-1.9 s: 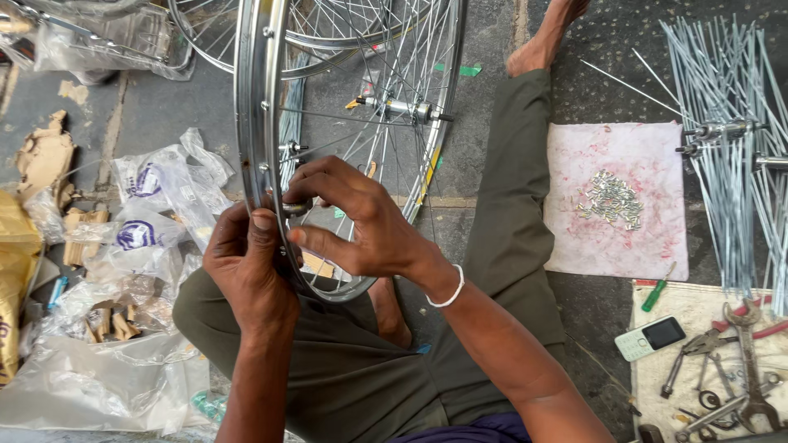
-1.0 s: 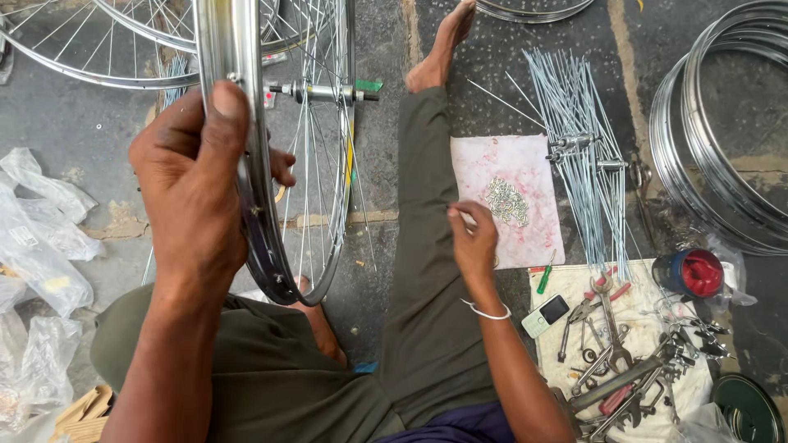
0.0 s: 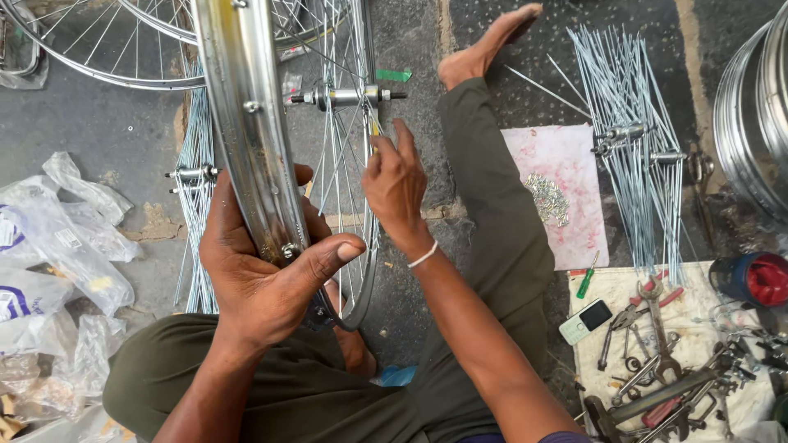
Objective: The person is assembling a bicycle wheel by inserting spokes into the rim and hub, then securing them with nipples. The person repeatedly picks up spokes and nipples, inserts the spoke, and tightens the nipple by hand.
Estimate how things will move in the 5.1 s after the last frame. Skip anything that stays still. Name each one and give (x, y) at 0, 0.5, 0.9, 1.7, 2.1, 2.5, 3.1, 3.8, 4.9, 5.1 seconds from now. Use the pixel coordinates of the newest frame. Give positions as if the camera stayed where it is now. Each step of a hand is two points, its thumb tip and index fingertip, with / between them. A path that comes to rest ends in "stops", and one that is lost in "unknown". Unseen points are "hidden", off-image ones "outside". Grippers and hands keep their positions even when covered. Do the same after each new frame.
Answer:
chrome spoked bicycle wheel: (295, 117) (294, 118) (332, 135) (314, 82) (313, 112) (277, 141) (272, 137) (339, 103) (356, 96) (353, 99)
small silver spoke nipple: hidden hidden hidden hidden (456, 135) (329, 209) hidden hidden hidden hidden
left hand: (345, 241)/(287, 173) (335, 224)/(288, 158) (335, 204)/(297, 171) (367, 211)/(335, 181) (389, 211)/(363, 179) (391, 214)/(370, 160) (389, 206)/(371, 154) (280, 184)/(274, 127) (238, 175)/(232, 132) (239, 177)/(232, 126)
right hand: (370, 150)/(374, 145) (361, 188)/(370, 174) (355, 186)/(361, 134) (492, 180)/(497, 175) (478, 139)/(474, 108) (347, 203)/(295, 167) (360, 188)/(313, 159) (323, 192)/(291, 148) (270, 192)/(250, 162) (275, 178)/(235, 171)

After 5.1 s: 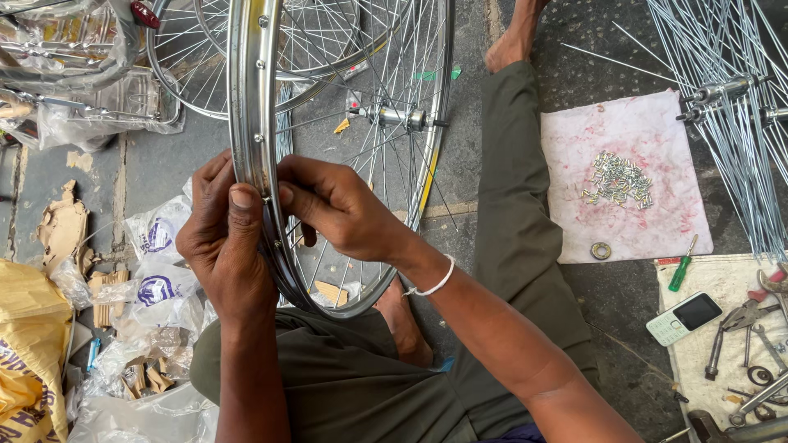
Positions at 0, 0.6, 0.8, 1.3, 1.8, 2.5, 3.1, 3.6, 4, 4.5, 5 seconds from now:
chrome spoked bicycle wheel: (342, 117) (334, 118) (340, 117) (337, 113) (337, 114) (334, 114) (328, 110) (331, 116) (332, 119) (353, 74) (345, 81)
left hand: (242, 191)/(248, 154) (236, 196)/(247, 161) (238, 191)/(244, 156) (242, 188)/(245, 155) (241, 190)/(246, 156) (241, 190)/(244, 156) (252, 183)/(251, 150) (263, 181)/(271, 147) (272, 185)/(272, 143) (337, 174)/(284, 119) (356, 168)/(335, 140)
right hand: (284, 189)/(262, 187) (284, 210)/(267, 181) (281, 186)/(259, 184) (290, 175)/(292, 188) (290, 192)/(259, 171) (280, 187)/(265, 195) (300, 150)/(300, 173) (299, 173)/(276, 158) (295, 176)/(279, 144) (562, 108)/(570, 99) (630, 198)/(644, 180)

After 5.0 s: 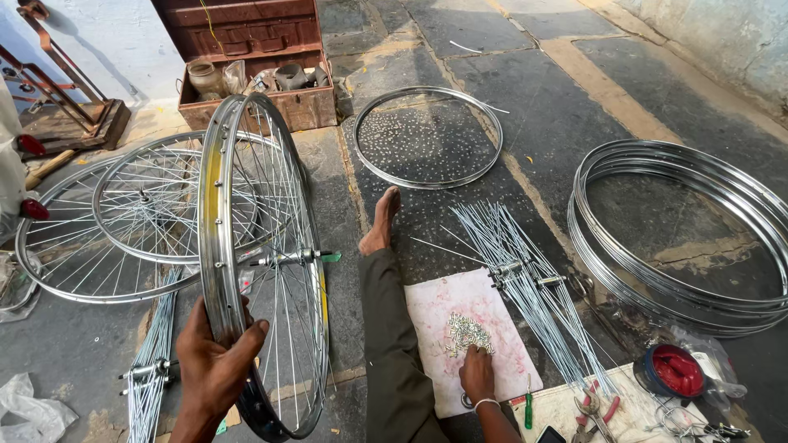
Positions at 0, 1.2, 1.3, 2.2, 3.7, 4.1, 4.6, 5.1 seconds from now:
chrome spoked bicycle wheel: (265, 261) (243, 284) (238, 288) (251, 291) (243, 324) (220, 320) (214, 319) (207, 324)
round metal spoke key: (467, 400) (467, 400) (467, 400) (467, 400) (248, 385) (184, 389) (159, 407) (157, 421)
left hand: (262, 326)/(246, 304) (310, 311)/(282, 252) (310, 313)/(280, 261) (327, 311)/(313, 264) (140, 436)/(151, 426) outside/(99, 441) outside outside
right hand: (465, 363)/(471, 348) (303, 291)/(285, 266) (293, 293)/(271, 270) (289, 290)/(265, 282) (259, 425)/(271, 378) (165, 435)/(167, 388) (155, 436)/(145, 409) (150, 440)/(129, 402)

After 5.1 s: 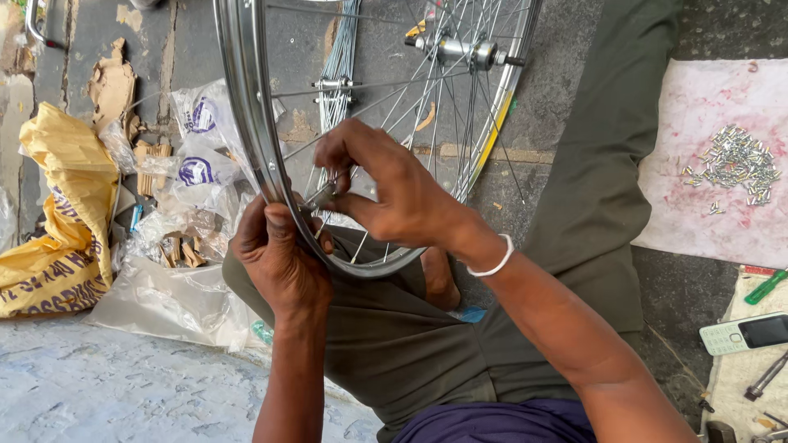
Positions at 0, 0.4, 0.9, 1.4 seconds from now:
round metal spoke key: (323, 196) (307, 191) (305, 187) (311, 185)
left hand: (266, 209)/(277, 193) (269, 199)/(282, 175) stops

